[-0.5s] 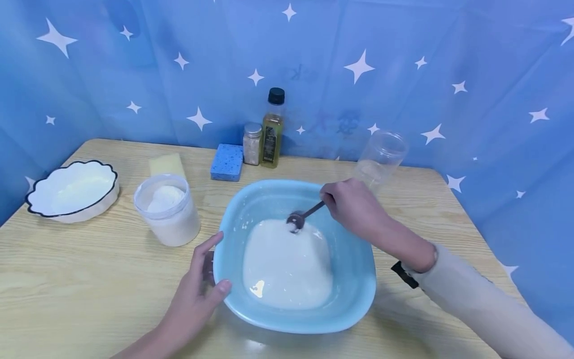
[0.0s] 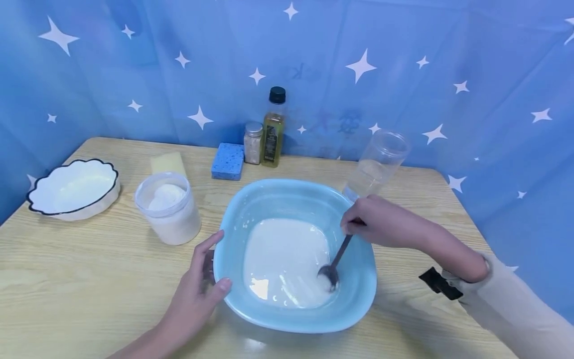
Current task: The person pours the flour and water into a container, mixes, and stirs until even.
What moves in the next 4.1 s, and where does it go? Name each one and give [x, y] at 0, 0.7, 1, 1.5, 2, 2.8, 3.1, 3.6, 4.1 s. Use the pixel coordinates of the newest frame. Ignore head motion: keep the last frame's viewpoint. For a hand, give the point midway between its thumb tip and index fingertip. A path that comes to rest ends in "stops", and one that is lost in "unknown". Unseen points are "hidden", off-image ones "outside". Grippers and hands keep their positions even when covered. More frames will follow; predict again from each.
dark brown long-handled spoon: [339, 256] [327, 279] [315, 282] [275, 259] [281, 226] [322, 220] [332, 230] [329, 226] [328, 227]
right hand: [354, 232] [342, 273] [333, 276] [296, 253] [302, 224] [341, 219] [350, 229] [349, 223] [348, 222]

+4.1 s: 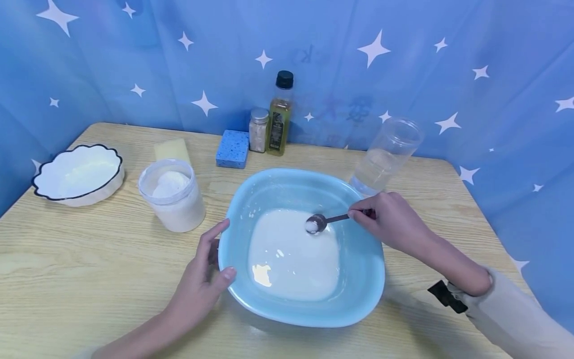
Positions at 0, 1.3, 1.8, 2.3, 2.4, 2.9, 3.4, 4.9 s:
dark brown long-handled spoon: [335, 219] [288, 256] [335, 228] [339, 264] [333, 267] [288, 247] [330, 222] [320, 239]
right hand: [356, 215] [311, 247] [359, 226] [360, 253] [351, 257] [311, 243] [349, 220] [337, 236]

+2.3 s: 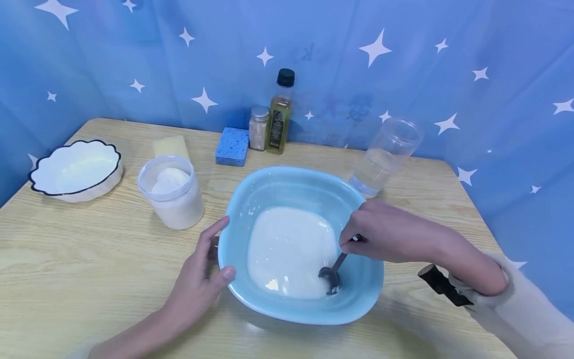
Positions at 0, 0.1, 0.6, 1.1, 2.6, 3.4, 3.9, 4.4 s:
dark brown long-handled spoon: [339, 262] [334, 265] [288, 245] [331, 220] [320, 238] [334, 235] [300, 243] [335, 236]
right hand: [360, 252] [352, 256] [311, 241] [349, 219] [337, 235] [351, 232] [320, 238] [350, 232]

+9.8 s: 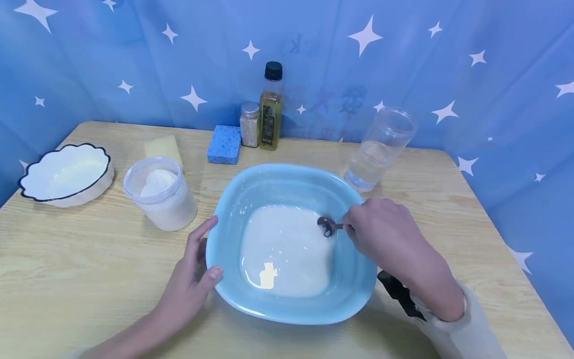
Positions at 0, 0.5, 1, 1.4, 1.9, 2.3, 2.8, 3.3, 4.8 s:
dark brown long-handled spoon: [339, 226] [339, 258] [322, 280] [278, 259] [307, 224] [326, 256] [274, 257] [280, 227] [297, 250]
right hand: [367, 232] [367, 264] [352, 278] [308, 260] [332, 231] [346, 255] [301, 259] [302, 233] [326, 248]

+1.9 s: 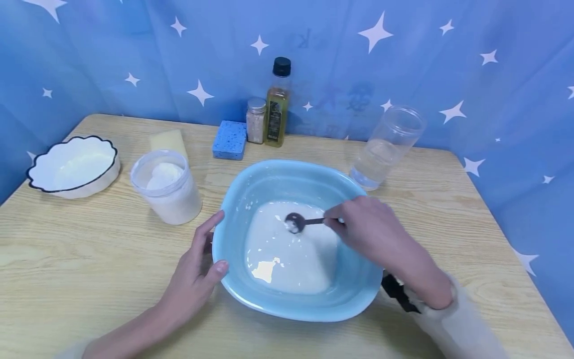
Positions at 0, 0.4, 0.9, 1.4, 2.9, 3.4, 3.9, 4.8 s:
dark brown long-handled spoon: [313, 221] [333, 254] [280, 254] [286, 224] [303, 248] [338, 234] [285, 242] [304, 260]
right hand: [339, 229] [352, 253] [307, 257] [308, 230] [332, 246] [359, 236] [310, 242] [330, 251]

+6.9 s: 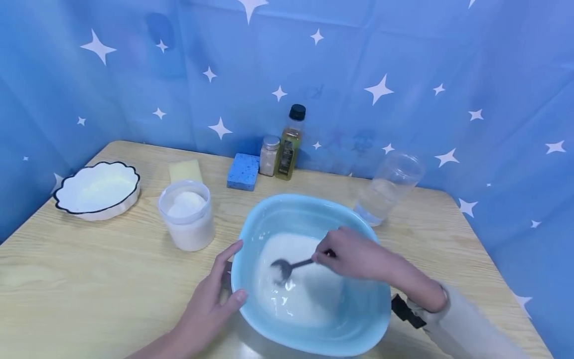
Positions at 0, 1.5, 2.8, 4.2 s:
dark brown long-handled spoon: [300, 263] [304, 288] [309, 286] [315, 274]
right hand: [328, 269] [335, 282] [327, 273] [333, 268]

